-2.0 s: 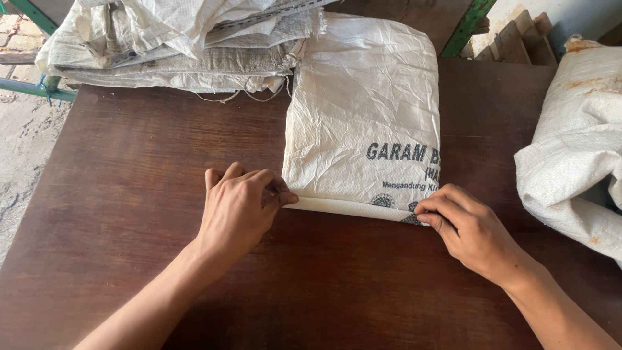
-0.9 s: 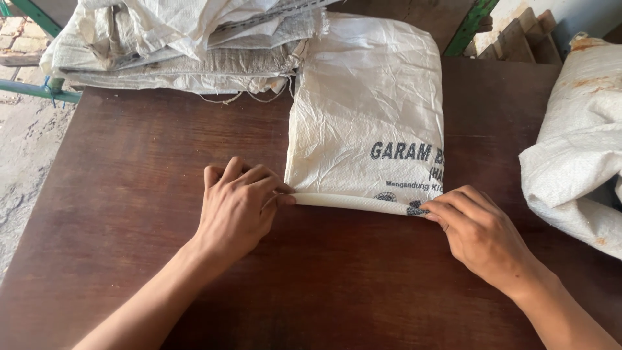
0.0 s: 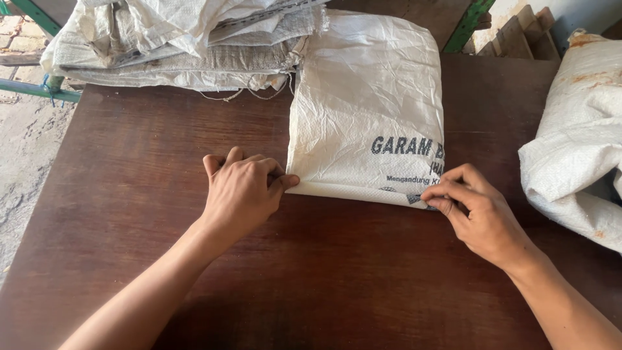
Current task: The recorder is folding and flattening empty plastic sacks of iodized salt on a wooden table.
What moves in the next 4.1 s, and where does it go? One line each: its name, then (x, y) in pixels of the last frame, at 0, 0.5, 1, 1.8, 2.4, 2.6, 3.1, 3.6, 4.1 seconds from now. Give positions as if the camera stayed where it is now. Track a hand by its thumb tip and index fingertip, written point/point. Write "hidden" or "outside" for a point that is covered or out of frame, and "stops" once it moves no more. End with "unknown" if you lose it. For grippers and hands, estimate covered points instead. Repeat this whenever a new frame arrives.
left hand: (298, 178)/(276, 185) (288, 187)/(294, 178) (293, 186)/(292, 173) (295, 174)/(286, 173) (298, 171)/(282, 173) (301, 168)/(280, 152) (294, 181)/(295, 161) (292, 200)/(294, 186) (301, 189)/(283, 187)
right hand: (430, 205)/(425, 197) (425, 222)/(424, 202) (426, 204)/(423, 189) (431, 208)/(426, 186) (441, 186)/(428, 179) (437, 189)/(429, 179) (427, 200)/(428, 183) (440, 217)/(432, 206) (437, 211)/(438, 196)

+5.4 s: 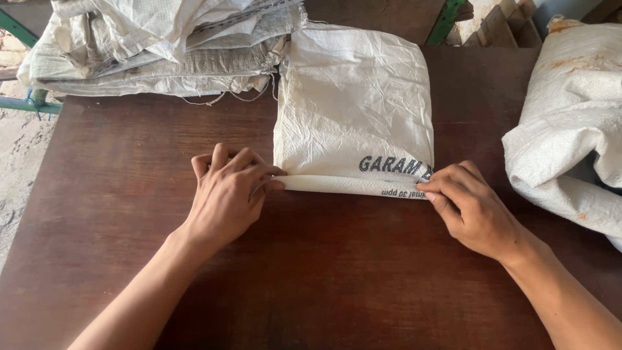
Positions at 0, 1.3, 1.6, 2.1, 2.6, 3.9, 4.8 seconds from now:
left hand: (271, 190)/(272, 174) (278, 186)/(281, 163) (274, 173)/(281, 156) (277, 164)/(269, 158) (277, 165)/(263, 170) (281, 173)/(277, 160) (288, 175)/(271, 175)
right hand: (426, 197)/(421, 190) (419, 182)/(418, 174) (418, 176)/(418, 169) (418, 178)/(417, 164) (419, 179)/(421, 163) (411, 190)/(413, 169) (419, 189)/(417, 178)

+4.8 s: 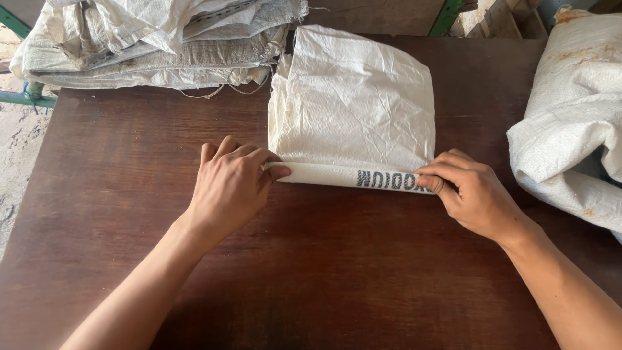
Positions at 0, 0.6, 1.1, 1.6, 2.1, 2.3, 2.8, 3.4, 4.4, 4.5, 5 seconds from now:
left hand: (286, 170)/(270, 170) (285, 162)/(271, 159) (276, 188)/(272, 159) (277, 161)/(264, 148) (276, 158)/(260, 152) (275, 157)/(259, 153) (276, 158)/(260, 154) (275, 157)/(258, 155) (276, 152)/(249, 171) (275, 153)/(250, 168) (296, 185)/(307, 160)
right hand: (420, 184)/(418, 173) (418, 185)/(414, 178) (412, 196)/(418, 181) (414, 188)/(413, 169) (416, 181)/(414, 168) (417, 181)/(413, 169) (415, 181)/(418, 166) (410, 193)/(414, 169) (408, 188)/(409, 169) stops

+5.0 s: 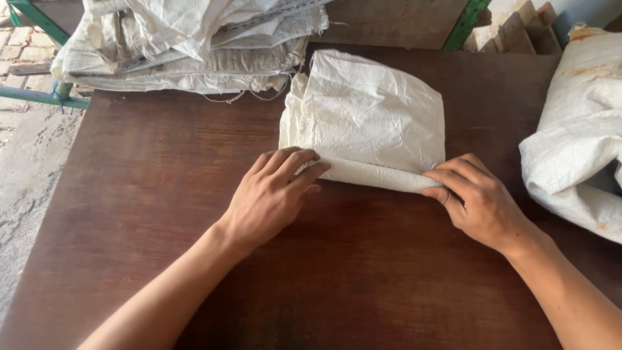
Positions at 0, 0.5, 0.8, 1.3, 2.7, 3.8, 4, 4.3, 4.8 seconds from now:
white printed plastic salt sack: (362, 124) (360, 126) (361, 126) (360, 127) (357, 130) (353, 136) stops
left hand: (314, 187)/(326, 163) (303, 175)/(315, 154) (306, 177)/(310, 154) (305, 171)/(310, 155) (304, 171)/(308, 157) (304, 164)/(295, 158) (305, 165)/(295, 163) (312, 189)/(298, 153) (305, 187)/(300, 153)
right hand: (424, 193)/(425, 175) (422, 197)/(422, 180) (421, 197)/(423, 179) (422, 192)/(422, 175) (417, 205)/(421, 172) (415, 204)/(416, 179) (416, 202)/(415, 177) (418, 199)/(416, 177) (424, 192)/(424, 181)

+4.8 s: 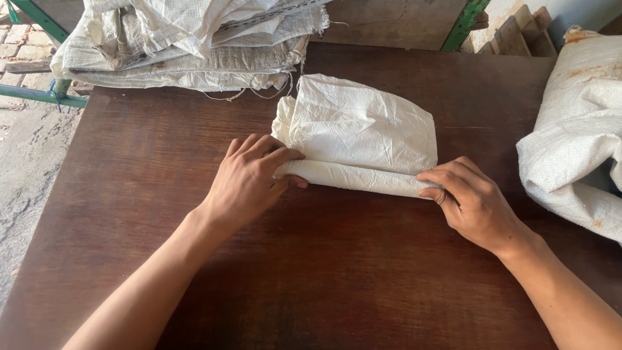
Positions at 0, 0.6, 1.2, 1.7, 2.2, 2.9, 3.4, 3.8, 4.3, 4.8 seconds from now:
white printed plastic salt sack: (355, 138) (355, 140) (363, 155) (374, 158) (364, 157) (357, 146) (355, 150) stops
left hand: (303, 186)/(299, 152) (300, 183)/(294, 156) (435, 131)/(391, 105) (468, 151)/(432, 141) (441, 158)/(433, 127) (373, 215)/(395, 177) (316, 202)/(315, 162) (303, 196)/(307, 163) (289, 191)/(285, 161) (289, 178)/(280, 164)
right hand: (422, 192)/(422, 180) (411, 212)/(419, 180) (416, 206)/(424, 187) (418, 212)/(423, 187) (418, 207)/(424, 185) (418, 206)/(420, 183) (414, 207)/(416, 186) (414, 208)/(416, 185) (414, 206)/(415, 184) (417, 197)/(417, 178)

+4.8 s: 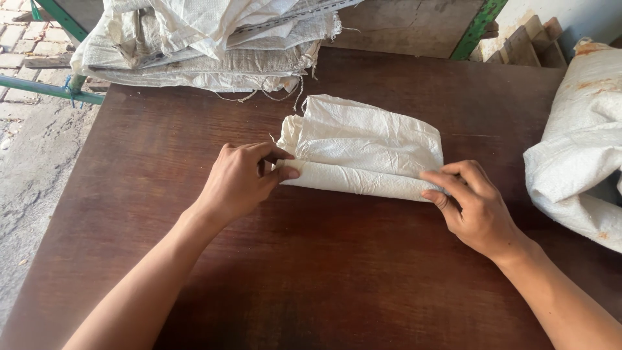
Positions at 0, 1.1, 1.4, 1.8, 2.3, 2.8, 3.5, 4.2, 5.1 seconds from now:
white printed plastic salt sack: (361, 152) (361, 153) (362, 158) (361, 150) (354, 150) (362, 144) (372, 133) (366, 135) (346, 179)
left hand: (297, 174)/(288, 161) (299, 179)/(287, 149) (297, 171)/(286, 155) (299, 145)/(279, 155) (347, 183)/(340, 136) (360, 167)/(335, 121) (362, 145)/(336, 106) (365, 145)/(341, 103) (329, 157)/(308, 152)
right hand: (421, 197)/(422, 179) (425, 193)/(421, 175) (423, 196)/(423, 181) (418, 197)/(419, 172) (419, 183)/(419, 160) (415, 178)/(415, 150) (420, 142)/(418, 134) (399, 157)/(405, 128) (375, 199)/(376, 154)

